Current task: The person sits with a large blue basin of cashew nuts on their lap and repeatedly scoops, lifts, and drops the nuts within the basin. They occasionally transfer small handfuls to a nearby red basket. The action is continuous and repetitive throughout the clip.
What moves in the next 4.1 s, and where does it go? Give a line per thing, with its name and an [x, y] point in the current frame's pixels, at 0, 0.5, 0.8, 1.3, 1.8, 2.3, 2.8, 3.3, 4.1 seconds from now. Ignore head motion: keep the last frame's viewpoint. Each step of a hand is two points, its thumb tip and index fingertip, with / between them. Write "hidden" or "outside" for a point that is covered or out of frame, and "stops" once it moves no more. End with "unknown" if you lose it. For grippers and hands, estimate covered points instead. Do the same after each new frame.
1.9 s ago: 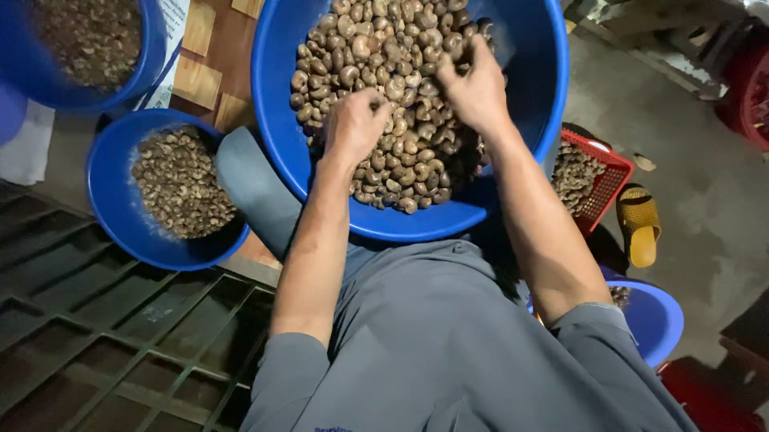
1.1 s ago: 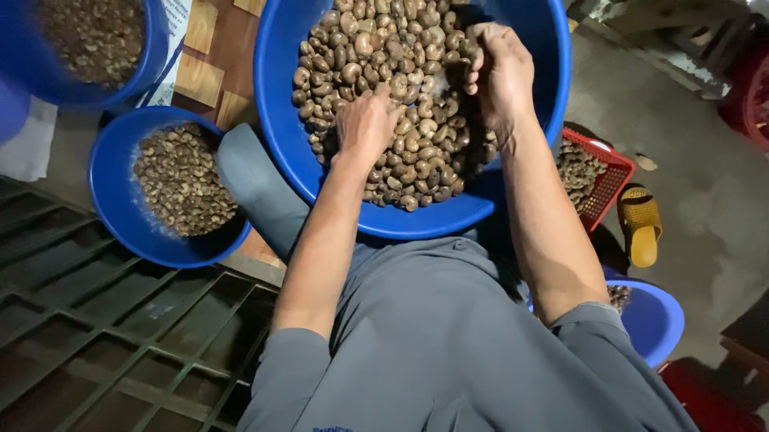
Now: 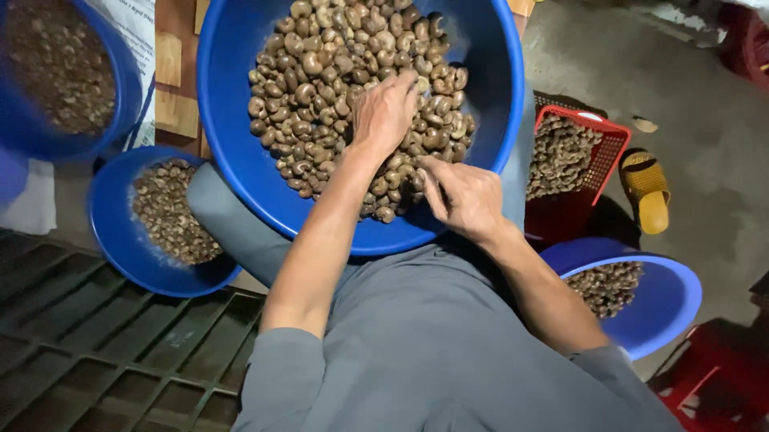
left hand: [416, 92]/[415, 75] [414, 61]/[416, 39] [382, 47]/[376, 25] [401, 43]/[406, 64] [384, 143]/[374, 132] [395, 134]/[377, 115] [364, 80]/[354, 75] [361, 121]/[357, 104] [380, 124]/[382, 133]
right hand: [423, 172]/[420, 163] [428, 170]/[429, 160] [425, 167]/[425, 161] [422, 171]/[422, 161] [439, 125]/[445, 106] [433, 114]/[424, 86] [426, 174]/[421, 154] [440, 115]/[447, 110] [428, 88]/[443, 85]

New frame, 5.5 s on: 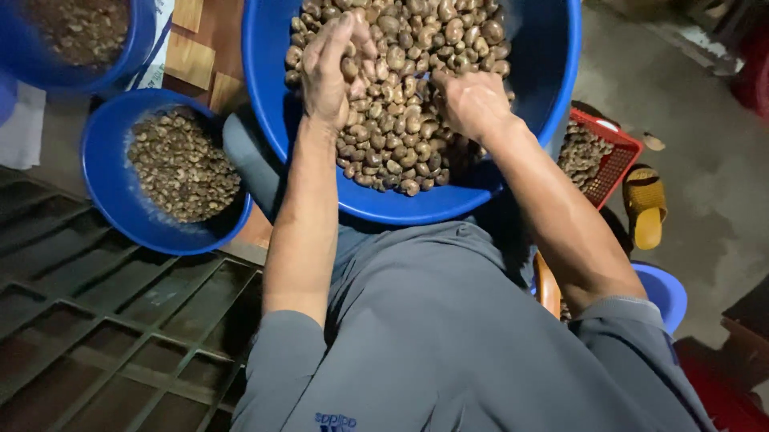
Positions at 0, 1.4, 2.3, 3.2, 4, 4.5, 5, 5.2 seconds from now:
handful of cashew nuts: [351, 62] hidden hidden [407, 78] [529, 46] [417, 72] [405, 84] [409, 87]
left hand: [351, 23]/[367, 41] [451, 19]/[445, 65] [502, 101]/[487, 82] [418, 63]/[424, 62] [440, 87]/[442, 88] [425, 51]/[434, 62] [418, 56]/[412, 67] [424, 65]/[419, 69]
right hand: [455, 102]/[439, 80] [554, 104]/[561, 81] [559, 99]/[569, 74] [495, 91]/[493, 91] [555, 13]/[523, 16] [471, 59]/[469, 70] [461, 103]/[465, 102] [466, 110]/[463, 101]

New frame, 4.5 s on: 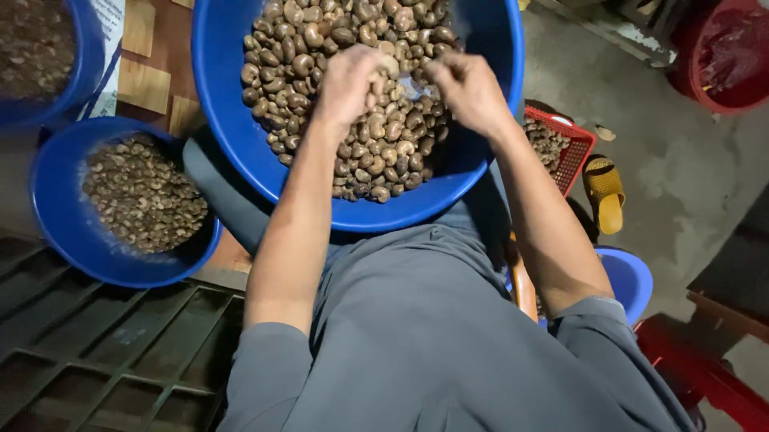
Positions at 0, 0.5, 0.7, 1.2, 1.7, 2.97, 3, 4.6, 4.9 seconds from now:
handful of cashew nuts: [379, 79] [367, 91] [371, 94] [455, 60] [473, 60] [375, 104] [374, 105] [546, 167] hidden
left hand: [384, 58]/[394, 68] [377, 64]/[372, 74] [383, 72]/[379, 76] [392, 85]/[398, 78] [411, 98]/[412, 109] [368, 76]/[388, 67] [368, 77]/[387, 65] [410, 54]/[407, 46] [338, 55]/[340, 54]
right hand: [429, 64]/[429, 74] [425, 107]/[429, 106] [430, 114]/[427, 105] [434, 47]/[441, 55] [474, 29]/[466, 28] [389, 54]/[351, 71] [390, 56]/[358, 71] [540, 170]/[553, 156] [578, 113]/[590, 101]

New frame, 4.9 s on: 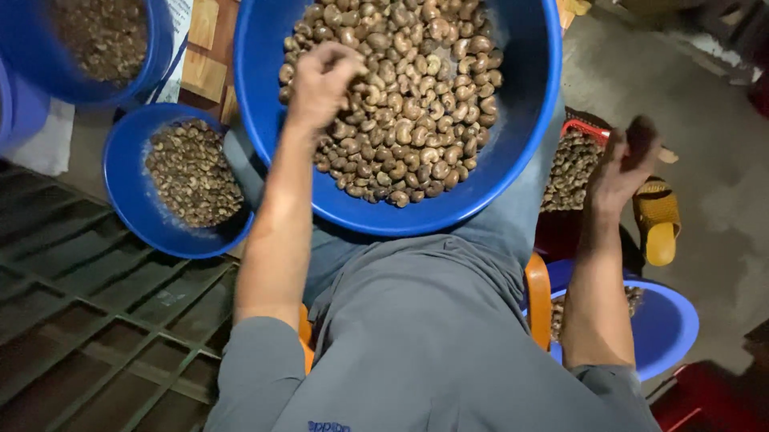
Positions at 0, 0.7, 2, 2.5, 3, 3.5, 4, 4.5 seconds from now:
left hand: [362, 64]/[364, 62] [287, 94]/[298, 86] [290, 100]/[298, 93] [304, 107]/[315, 105] [318, 116]/[331, 121] [390, 160]/[375, 152] [392, 173]/[388, 159] [372, 179]/[373, 171]
right hand: [620, 135]/[636, 123] [334, 113]/[333, 63] [388, 126]/[366, 77] [385, 188]/[374, 134] [464, 129]/[443, 86] [465, 124]/[458, 89] [465, 124]/[459, 89] [425, 161]/[420, 156]

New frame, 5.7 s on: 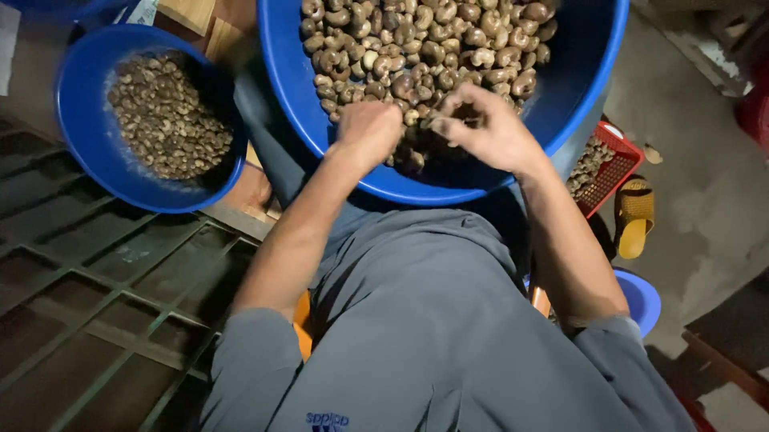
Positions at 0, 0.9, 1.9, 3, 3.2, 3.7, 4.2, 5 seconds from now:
handful of cashew nuts: hidden [339, 88] hidden [381, 103] [416, 139] hidden hidden [424, 128]
left hand: [391, 131]/[388, 135] [342, 58]/[350, 73] [403, 147]/[394, 139] [403, 109]/[406, 113] [421, 147]/[421, 142] [414, 149]/[408, 133] [406, 136]/[404, 129] [422, 137]/[419, 126]
right hand: [438, 125]/[443, 111] [432, 136]/[426, 108] [451, 145]/[446, 132] [480, 89]/[474, 87] [534, 52]/[519, 84] [439, 138]/[441, 131] [442, 135]/[442, 120] [445, 145]/[451, 144]

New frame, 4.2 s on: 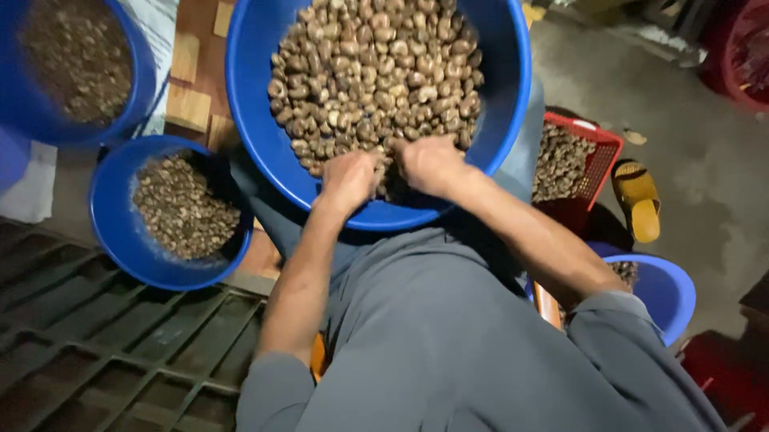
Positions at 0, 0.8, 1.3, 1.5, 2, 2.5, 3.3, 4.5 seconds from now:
handful of cashew nuts: hidden [388, 163] [386, 162] [385, 162] [382, 161] [336, 147] [402, 147] [579, 191]
left hand: [376, 173]/[373, 168] [388, 171]/[384, 162] [388, 175]/[384, 162] [384, 175]/[379, 165] [390, 168]/[381, 163] [338, 127]/[350, 125] [415, 130]/[412, 119] [346, 19]/[338, 2]
right hand: [407, 165]/[405, 153] [404, 172]/[411, 170] [405, 158]/[408, 153] [404, 172]/[405, 164] [412, 166]/[409, 160] [424, 164]/[420, 156] [390, 101]/[385, 131] [590, 168]/[580, 173]

